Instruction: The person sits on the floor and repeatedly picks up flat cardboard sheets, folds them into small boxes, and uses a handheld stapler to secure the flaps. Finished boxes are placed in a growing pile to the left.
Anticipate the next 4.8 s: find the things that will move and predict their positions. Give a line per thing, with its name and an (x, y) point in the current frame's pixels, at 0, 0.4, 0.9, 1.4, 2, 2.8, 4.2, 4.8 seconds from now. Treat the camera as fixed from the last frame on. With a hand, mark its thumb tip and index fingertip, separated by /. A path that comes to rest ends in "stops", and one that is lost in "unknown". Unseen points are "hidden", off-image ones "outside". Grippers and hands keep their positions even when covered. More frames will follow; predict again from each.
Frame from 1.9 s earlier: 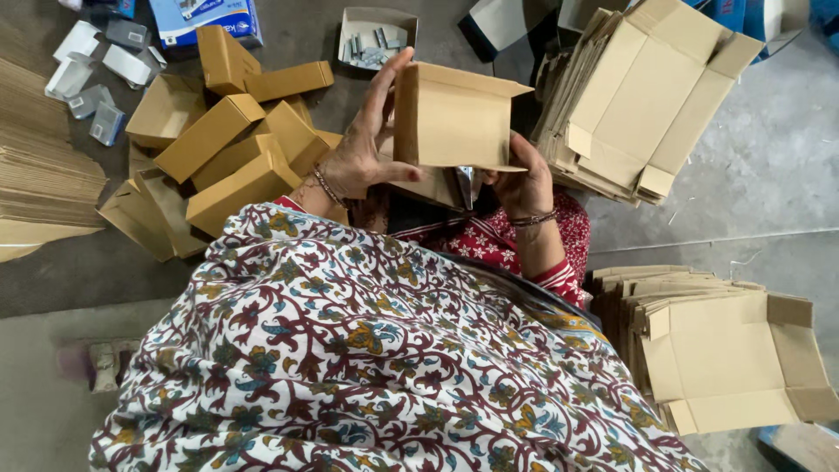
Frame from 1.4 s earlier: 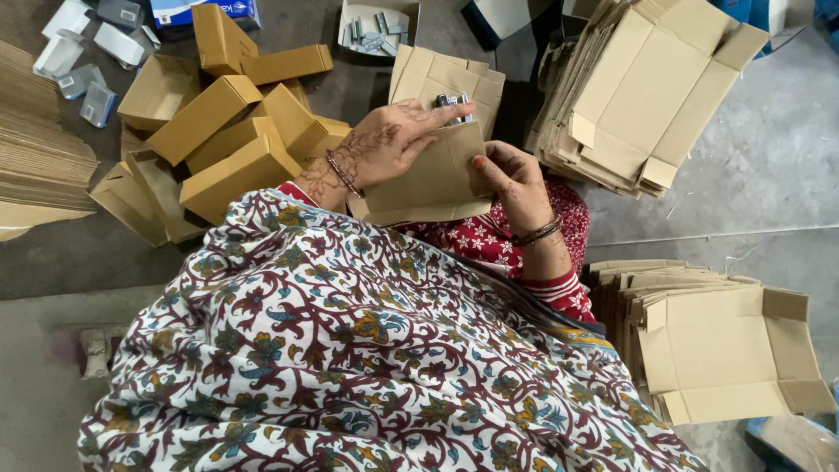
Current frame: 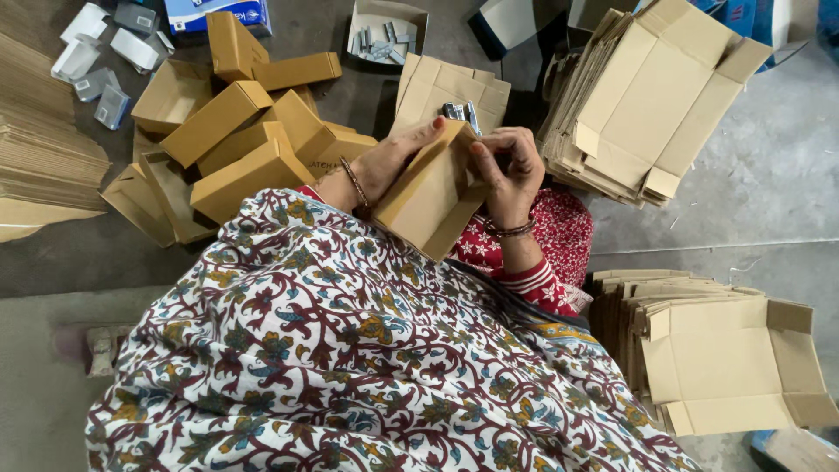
tan cardboard box blank: (433, 190) (419, 166) (410, 171) (413, 187) (416, 195) (419, 201) (198, 129) (198, 129)
tan cardboard box blank: (450, 94) (450, 94) (450, 94) (450, 94) (450, 94) (450, 94) (428, 121) (429, 112)
metal plier stapler: (460, 118) (473, 144) (491, 166) (486, 230) (478, 234) (461, 253) (489, 153) (498, 152)
left hand: (444, 136)/(463, 120) (401, 84)/(436, 97) (404, 161)/(436, 130) (415, 196)/(444, 160) (421, 217)/(450, 182) (430, 225)/(454, 189) (416, 152)/(414, 119) (413, 99)/(404, 34)
right hand: (470, 143)/(479, 141) (459, 136)/(479, 106) (496, 187)/(467, 166) (504, 283)/(458, 255) (474, 275)/(449, 253) (452, 312)/(438, 280) (459, 175)/(458, 150) (461, 174)/(471, 148)

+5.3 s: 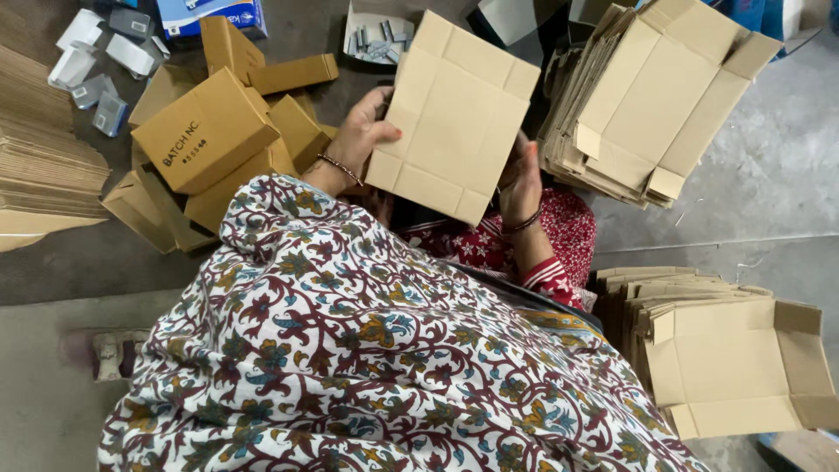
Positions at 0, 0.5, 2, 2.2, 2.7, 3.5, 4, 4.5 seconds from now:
tan cardboard box blank: (452, 118) (444, 166) (421, 165) (415, 163) (426, 177) (419, 203) (424, 210) (395, 86)
metal plier stapler: (516, 155) hidden (466, 165) (472, 157) (507, 217) (486, 233) (475, 252) (474, 150)
left hand: (411, 125)/(424, 79) (419, 106)/(430, 80) (409, 139)/(438, 115) (414, 167)/(438, 129) (435, 193)/(458, 151) (448, 211)/(466, 175) (453, 218)/(469, 188) (344, 72)/(330, 16)
right hand: (524, 124)/(505, 103) (498, 141)/(511, 102) (445, 187)/(479, 135) (459, 178)/(463, 150) (515, 272)/(471, 233) (481, 292)/(451, 250) (461, 309)/(455, 286) (452, 181)/(487, 131)

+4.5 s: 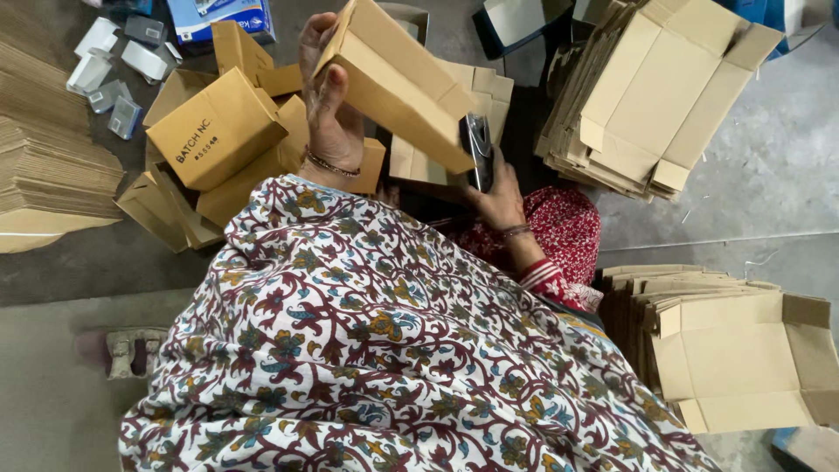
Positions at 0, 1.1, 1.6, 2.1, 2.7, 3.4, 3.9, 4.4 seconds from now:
tan cardboard box blank: (400, 89) (459, 184) (434, 189) (447, 188) (422, 161) (426, 178) (430, 185) (432, 190)
metal plier stapler: (478, 152) (464, 119) (464, 119) (464, 119) (474, 153) (502, 215) (488, 223) (472, 255)
left hand: (350, 76)/(337, 22) (447, 161)/(475, 139) (433, 153)/(451, 116) (445, 131)/(467, 113) (409, 130)/(435, 102) (433, 206)/(453, 160) (438, 225)/(458, 174) (444, 223)/(462, 177)
right hand: (457, 184)/(491, 134) (521, 159)/(489, 144) (460, 171)/(477, 149) (481, 132)/(485, 130) (448, 178)/(482, 136) (515, 276)/(469, 242) (485, 274)/(460, 256) (480, 324)/(443, 270)

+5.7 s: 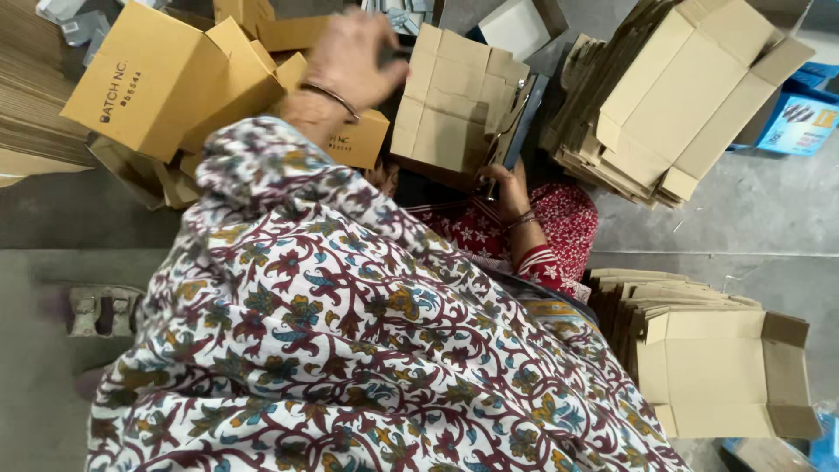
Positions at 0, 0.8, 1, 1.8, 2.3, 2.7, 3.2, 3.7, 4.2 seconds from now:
tan cardboard box blank: (454, 102) (456, 39) (475, 41) (466, 148) (462, 155) (457, 163) (449, 118) (460, 132) (459, 145)
metal plier stapler: (515, 131) (515, 119) hidden hidden hidden (476, 72) (484, 138) (542, 208) (530, 206)
left hand: (441, 93)/(425, 53) (418, 31)/outside (420, 42)/outside (461, 74)/(484, 61) (474, 71)/(501, 55) (444, 73)/(488, 66) (435, 113)/(470, 73) (453, 159)/(487, 114) (464, 179)/(495, 131)
right hand: (478, 153)/(482, 127) (474, 141)/(506, 106) (465, 131)/(502, 95) (516, 123)/(535, 73) (495, 104)/(513, 89) (527, 99)/(519, 78) (454, 145)/(493, 110) (542, 277)/(495, 214) (531, 275)/(489, 229)

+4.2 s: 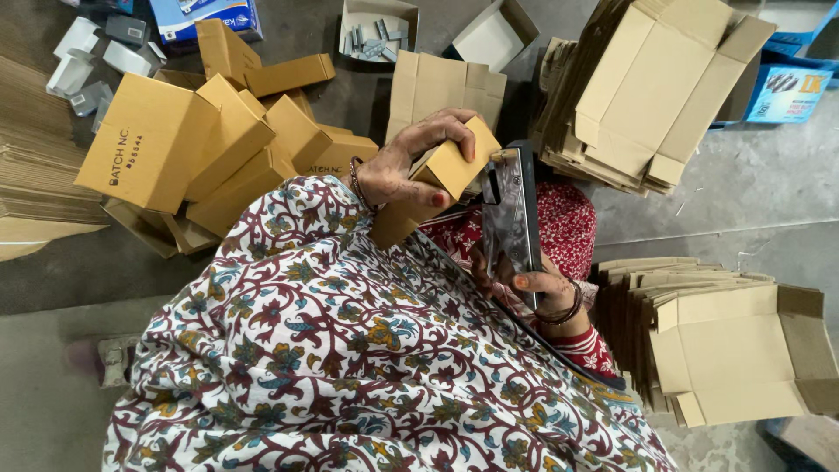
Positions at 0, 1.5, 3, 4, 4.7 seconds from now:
tan cardboard box blank: (435, 177) (437, 208) (487, 117) (473, 149) (446, 176)
metal plier stapler: (511, 220) (490, 254) (425, 120) stops
left hand: (445, 205)/(469, 157) (458, 222)/(480, 188) (463, 107)/(450, 28) (441, 122)/(470, 105) (458, 120)/(453, 88)
right hand: (522, 284)/(479, 243) (489, 314)/(474, 284) (526, 150)/(552, 64) (556, 131)/(527, 98) (470, 143)/(487, 121)

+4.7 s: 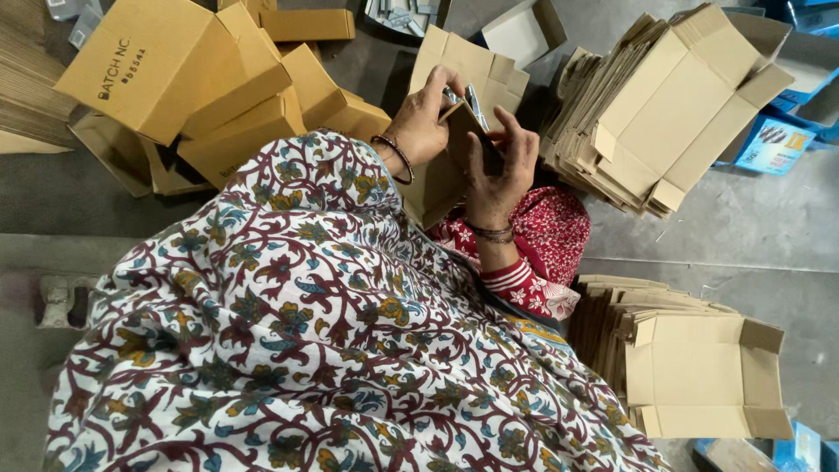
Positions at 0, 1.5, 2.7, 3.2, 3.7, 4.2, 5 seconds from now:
tan cardboard box blank: (443, 164) (449, 139) (440, 167) (451, 175) (287, 112) (100, 39) (100, 39)
metal plier stapler: (469, 108) (552, 214) (491, 220) (473, 239) (510, 206) (524, 136) (499, 133)
left hand: (465, 110)/(466, 76) (439, 139)/(463, 111) (443, 197)/(467, 155) (449, 205)/(475, 171) unknown
right hand: (473, 136)/(494, 116) (535, 271)/(472, 212) (458, 269)/(440, 230) (440, 286)/(435, 259) (472, 246)/(466, 209) (478, 156)/(485, 125) (461, 152)/(476, 115)

